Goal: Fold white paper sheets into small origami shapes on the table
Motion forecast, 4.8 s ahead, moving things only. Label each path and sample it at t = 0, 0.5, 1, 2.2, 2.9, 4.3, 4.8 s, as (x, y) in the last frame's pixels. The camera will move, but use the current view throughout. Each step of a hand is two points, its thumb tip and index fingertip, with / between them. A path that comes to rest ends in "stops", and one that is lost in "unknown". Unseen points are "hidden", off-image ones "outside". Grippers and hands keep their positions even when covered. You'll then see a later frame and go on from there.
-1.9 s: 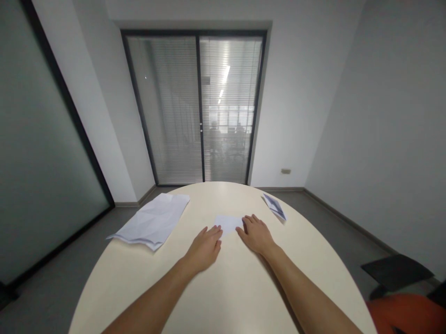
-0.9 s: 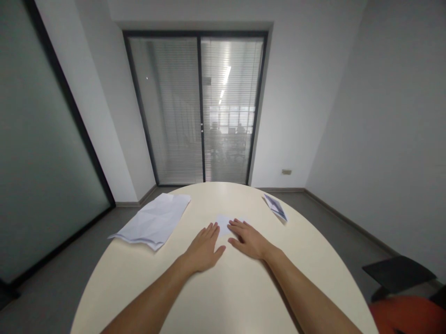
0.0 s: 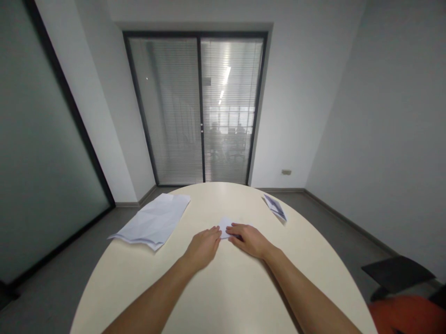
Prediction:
left hand: (219, 238)/(224, 235) (219, 233)/(221, 234) (213, 227)/(216, 212) (213, 226)/(222, 219) (219, 235)/(224, 230) (219, 238)/(220, 229) (217, 238)/(221, 235)
right hand: (231, 239)/(223, 234) (235, 234)/(223, 229) (240, 225)/(228, 213) (240, 219)/(233, 216) (236, 230)/(232, 221) (229, 241)/(220, 237) (230, 240)/(222, 238)

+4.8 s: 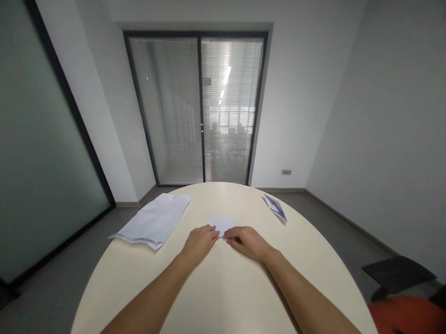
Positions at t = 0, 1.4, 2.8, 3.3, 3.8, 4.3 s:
small folded white paper: (222, 225) (222, 226) (223, 227) (225, 227) (226, 239) (227, 241)
left hand: (217, 238)/(221, 235) (214, 233)/(221, 232) (221, 235)/(224, 237) (219, 238)/(225, 235) (218, 241)/(225, 239) (218, 245)/(224, 245)
right hand: (230, 240)/(221, 238) (233, 237)/(223, 230) (227, 236)/(223, 234) (225, 238)/(219, 237) (227, 236)/(220, 233) (225, 242)/(224, 226)

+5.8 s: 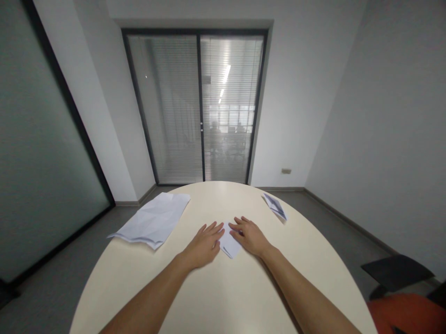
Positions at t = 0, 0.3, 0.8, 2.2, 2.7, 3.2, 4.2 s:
small folded white paper: (229, 241) (229, 238) (224, 234) (224, 236) (224, 237) stops
left hand: (218, 243)/(227, 231) (218, 241)/(227, 231) (219, 241)/(227, 231) (213, 228)/(216, 227) (212, 229)/(216, 226) (215, 233)/(221, 232) (220, 239)/(226, 233)
right hand: (231, 232)/(228, 224) (234, 228)/(230, 224) (227, 240)/(224, 225) (234, 227)/(230, 224) (236, 228)/(228, 220) (233, 231)/(224, 226) (222, 244)/(222, 225)

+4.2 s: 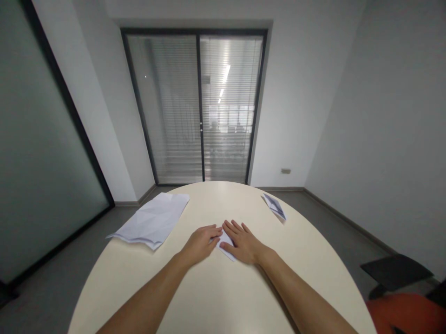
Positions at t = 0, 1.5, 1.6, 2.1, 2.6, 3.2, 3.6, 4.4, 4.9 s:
small folded white paper: (225, 240) (224, 237) (224, 237) (224, 238) (228, 234) (226, 238) (226, 236) (226, 223) (224, 222)
left hand: (219, 239)/(225, 233) (214, 235)/(220, 230) (214, 235)/(220, 229) (214, 235)/(221, 229) (216, 235)/(223, 229) (217, 228)/(222, 213) (218, 230)/(219, 230) (213, 224)/(215, 225) (213, 224)/(215, 220)
right hand: (221, 244)/(222, 225) (233, 227)/(233, 227) (235, 226)/(235, 229) (234, 225)/(238, 232) (235, 219)/(235, 215) (229, 225)/(229, 226) (228, 226)/(229, 214) (226, 231)/(227, 217) (238, 224)/(231, 221)

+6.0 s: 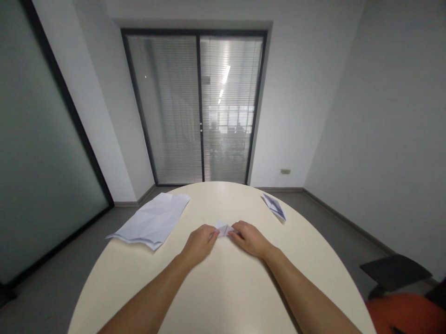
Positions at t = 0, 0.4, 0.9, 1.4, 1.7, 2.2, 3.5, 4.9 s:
left hand: (217, 232)/(219, 236) (215, 229)/(218, 225) (213, 233)/(218, 222) (216, 237)/(225, 234) (218, 237)/(226, 234) (220, 242)/(228, 241) (218, 238)/(224, 240) (216, 235)/(219, 234)
right hand: (231, 232)/(233, 237) (230, 229)/(233, 236) (232, 229)/(226, 223) (227, 237)/(220, 229) (221, 245)/(221, 225) (222, 246)/(219, 227) (222, 245)/(221, 227) (229, 238)/(225, 230)

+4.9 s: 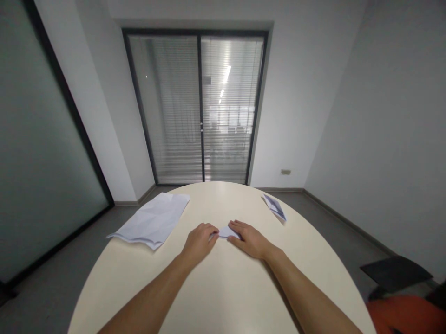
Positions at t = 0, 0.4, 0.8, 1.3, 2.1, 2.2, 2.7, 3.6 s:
left hand: (217, 235)/(219, 234) (216, 233)/(218, 231) (215, 233)/(219, 232) (215, 227)/(217, 222) (217, 236)/(224, 234) (218, 237)/(225, 236) (223, 241)/(228, 239) (218, 236)/(223, 231)
right hand: (229, 238)/(226, 230) (229, 233)/(231, 235) (230, 229)/(226, 230) (231, 226)/(224, 222) (235, 232)/(222, 228) (233, 232)/(222, 230) (227, 242)/(222, 228) (228, 240)/(223, 237)

